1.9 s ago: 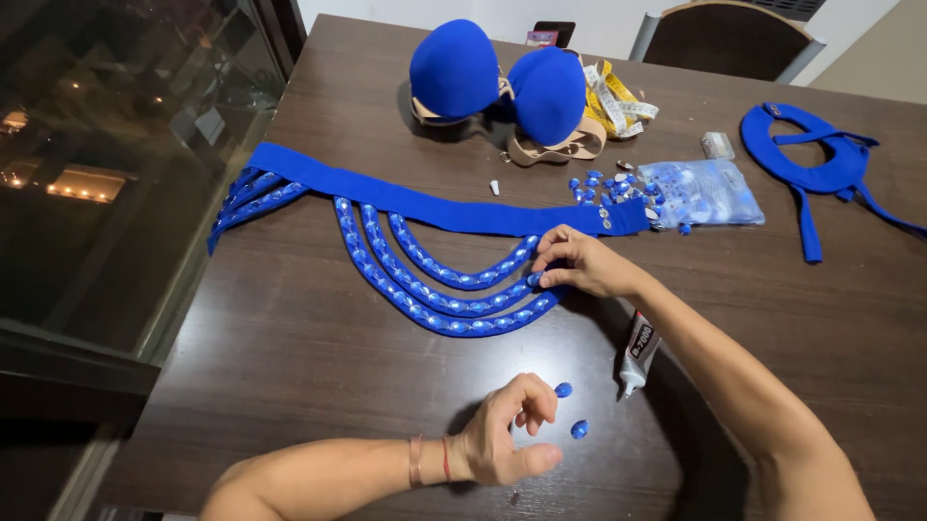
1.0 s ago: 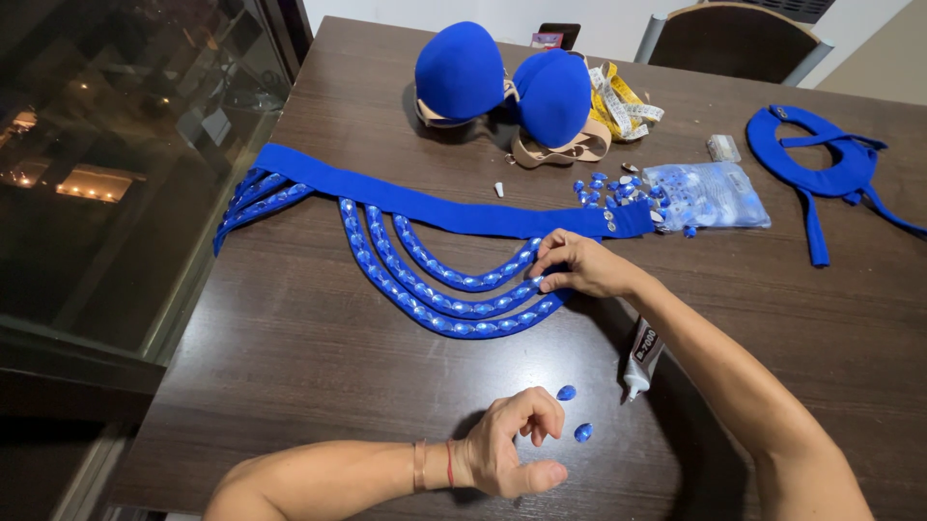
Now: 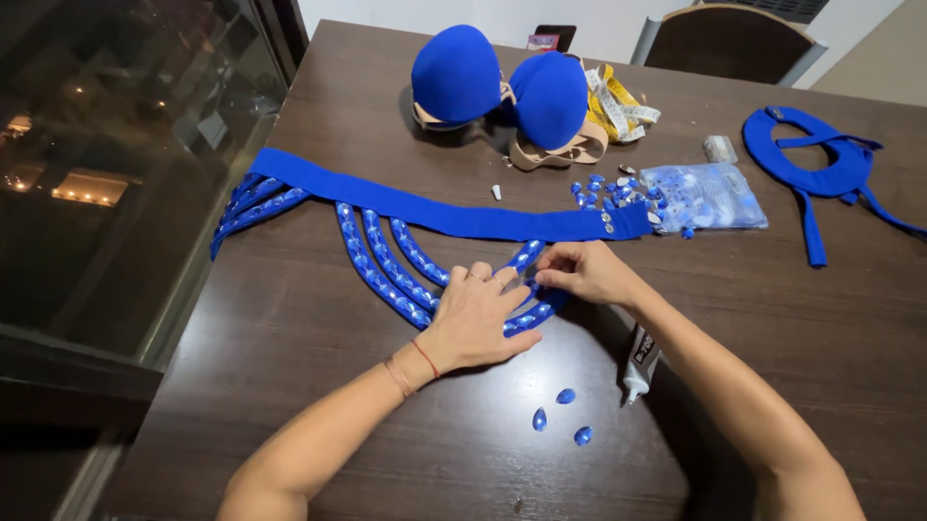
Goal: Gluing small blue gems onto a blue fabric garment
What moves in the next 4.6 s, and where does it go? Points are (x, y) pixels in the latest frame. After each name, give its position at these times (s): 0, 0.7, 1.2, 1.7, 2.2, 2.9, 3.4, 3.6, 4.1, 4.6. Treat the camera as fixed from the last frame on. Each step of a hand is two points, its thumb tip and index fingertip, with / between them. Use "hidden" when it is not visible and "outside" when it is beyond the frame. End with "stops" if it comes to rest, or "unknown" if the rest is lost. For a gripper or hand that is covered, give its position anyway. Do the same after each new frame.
B-7000 glue tube: (640, 362) (640, 362) (640, 362) (640, 362) (640, 362) (640, 362) (668, 337) (716, 320) (712, 349) (692, 351)
left hand: (542, 333)/(524, 295) (541, 337)/(524, 296) (535, 332)/(532, 286) (539, 332)/(531, 286) (539, 332)/(530, 288) (563, 393)/(510, 381) (513, 403)/(521, 399) (542, 422)/(533, 397) (520, 425)/(532, 423) (542, 426)/(542, 429)
right hand: (536, 282)/(537, 272) (547, 271)/(542, 260) (556, 277)/(557, 271) (559, 289)/(554, 289) (564, 288)/(551, 288) (601, 329)/(659, 310) (662, 345)/(691, 289) (696, 332)/(684, 296) (682, 345)/(681, 328) (656, 351)/(656, 330)

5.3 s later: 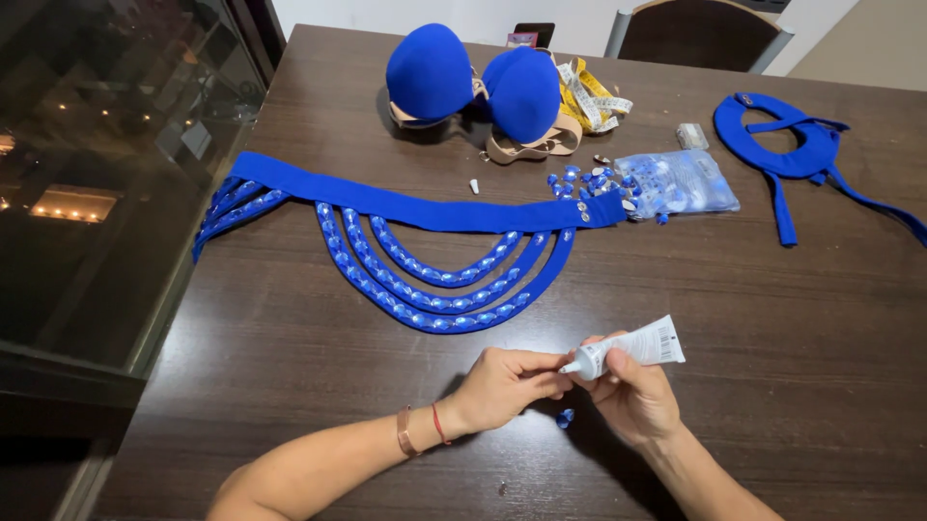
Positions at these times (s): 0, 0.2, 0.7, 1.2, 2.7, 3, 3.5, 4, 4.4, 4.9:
B-7000 glue tube: (629, 350) (615, 341) (669, 276) (651, 305) (655, 314) (673, 288) (624, 334) (617, 330) stops
left hand: (566, 384)/(578, 359) (572, 397)/(573, 382) (542, 305)/(542, 281) (547, 308)/(547, 284) (544, 306)/(544, 282) (544, 306)/(542, 286) (531, 297)/(538, 282) (563, 389)/(566, 381) (566, 396)/(556, 388) (567, 422)/(558, 414)
right hand: (611, 354)/(602, 350) (592, 351)/(595, 326) (677, 270)/(654, 255) (638, 292)/(628, 278) (642, 298)/(626, 290) (670, 279)/(661, 265) (606, 334)/(619, 293) (570, 408)/(558, 377) (565, 410)/(563, 394) (575, 422)/(557, 400)

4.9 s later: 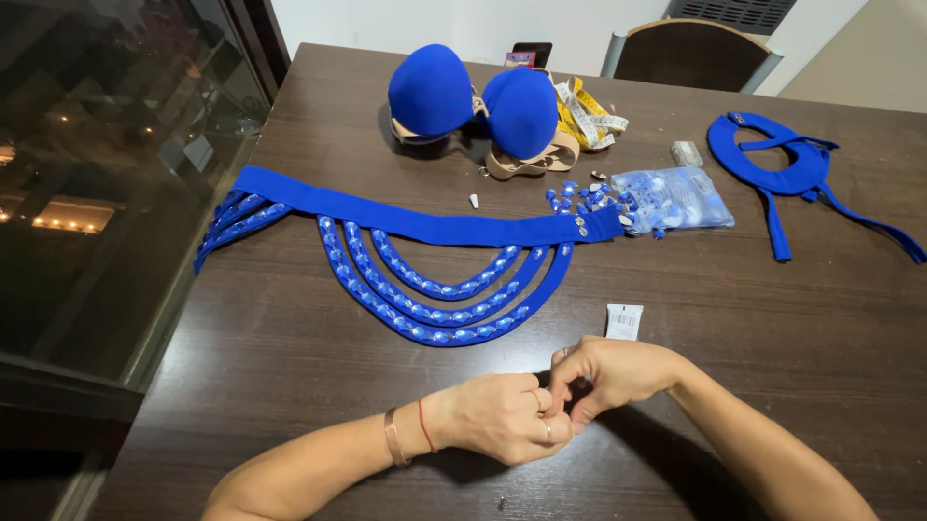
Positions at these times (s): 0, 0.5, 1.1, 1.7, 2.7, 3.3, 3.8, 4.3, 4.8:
B-7000 glue tube: (623, 324) (623, 324) (623, 324) (623, 324) (623, 324) (623, 324) (623, 324) (623, 324) (686, 305)
blue teardrop gem: hidden hidden (522, 275) (524, 275) (525, 271) (524, 272) (536, 260) stops
left hand: (566, 436)/(557, 428) (560, 398)/(574, 396) (558, 436)/(568, 430) (565, 419)/(532, 399) (542, 343)/(523, 280) (493, 311)/(487, 248) (490, 314)/(495, 260) (549, 400)/(558, 395) (540, 409)/(543, 413)
right hand: (574, 436)/(555, 414) (567, 397)/(555, 360) (532, 283)/(526, 252) (533, 284)/(519, 257) (542, 269)/(534, 240) (524, 283)/(522, 275) (544, 266)/(538, 250) (597, 359)/(636, 296) (681, 311)/(679, 284)

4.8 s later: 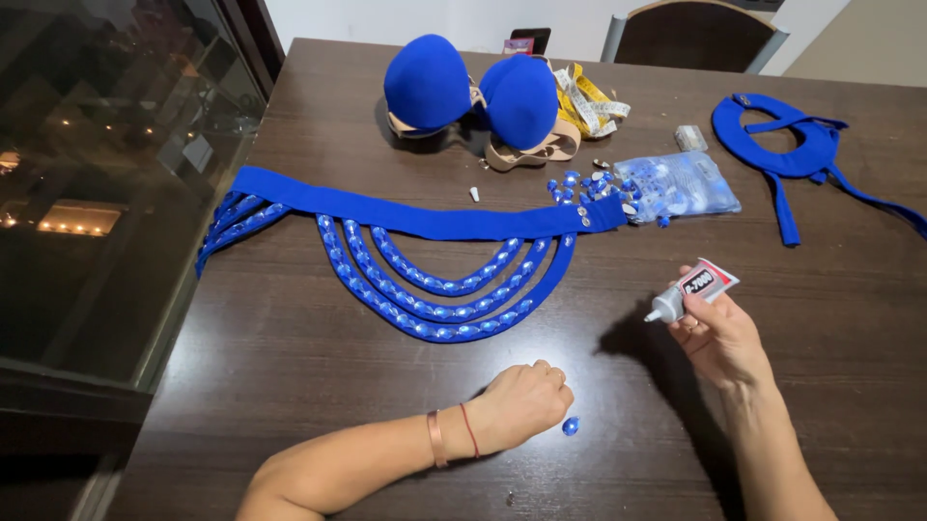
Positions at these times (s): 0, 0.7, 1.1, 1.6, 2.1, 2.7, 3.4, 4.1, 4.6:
B-7000 glue tube: (691, 292) (672, 317) (679, 318) (644, 281) (661, 277) (687, 318) (684, 324) (685, 323) (689, 332)
left hand: (546, 400)/(549, 404) (541, 392)/(555, 396) (546, 375)/(554, 357) (598, 306)/(589, 285) (580, 303)/(575, 266) (575, 305)/(557, 251) stops
right hand: (687, 298)/(684, 270) (657, 324)/(645, 304) (667, 324)/(661, 300) (635, 283)/(623, 260) (639, 282)/(645, 256) (629, 298)/(646, 285) (624, 303)/(646, 297) (634, 300)/(655, 295) (633, 309)/(653, 303)

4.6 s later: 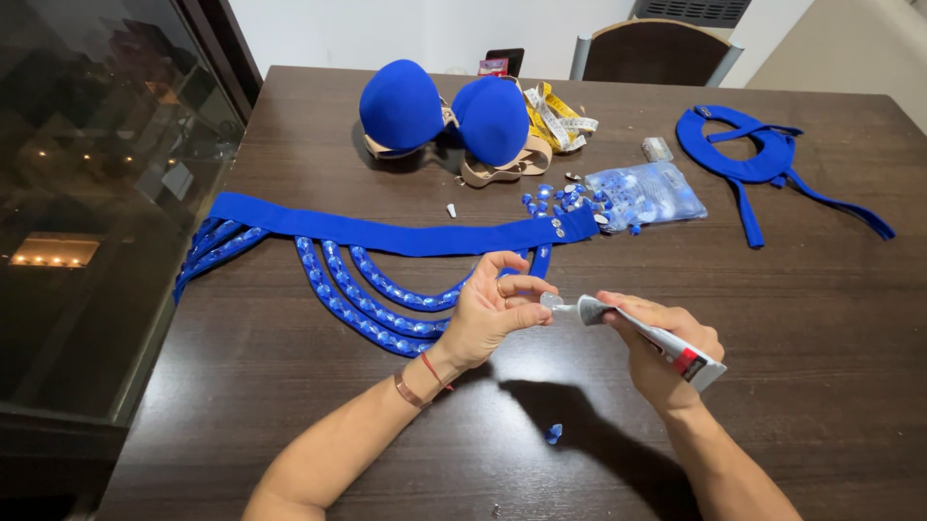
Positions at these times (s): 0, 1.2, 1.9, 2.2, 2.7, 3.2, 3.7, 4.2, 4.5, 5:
B-7000 glue tube: (655, 337) (598, 334) stops
blue teardrop gem: (550, 301) hidden hidden (532, 265) (521, 262) stops
left hand: (547, 313)/(525, 264) (568, 370)/(583, 369) (563, 395)/(587, 397) (469, 284)/(495, 265) (456, 279)/(467, 267) (453, 277)/(457, 272) (454, 277)/(451, 276) (482, 298)/(482, 285) (505, 285)/(499, 270) (505, 290)/(503, 278)
right hand: (602, 318)/(620, 311) (571, 388)/(565, 370) (549, 406)/(561, 387) (532, 279)/(538, 261) (519, 269)/(522, 256) (530, 264)/(528, 257) (519, 269)/(522, 264) (537, 258)/(532, 250) (535, 274)/(527, 268) (536, 277)/(527, 271)

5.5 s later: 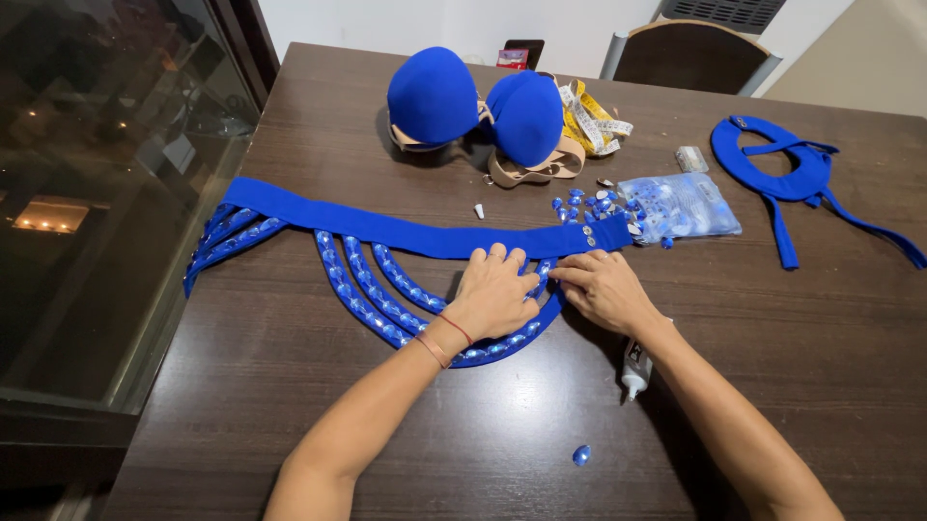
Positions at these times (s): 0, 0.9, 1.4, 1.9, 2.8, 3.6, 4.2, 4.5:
right hand: (562, 287)/(551, 277) (558, 292)/(551, 283) (556, 294)/(549, 283) (539, 278)/(537, 273) (557, 283)/(554, 278) (560, 275)/(555, 269) (548, 270)/(551, 272) (549, 267)/(552, 269)

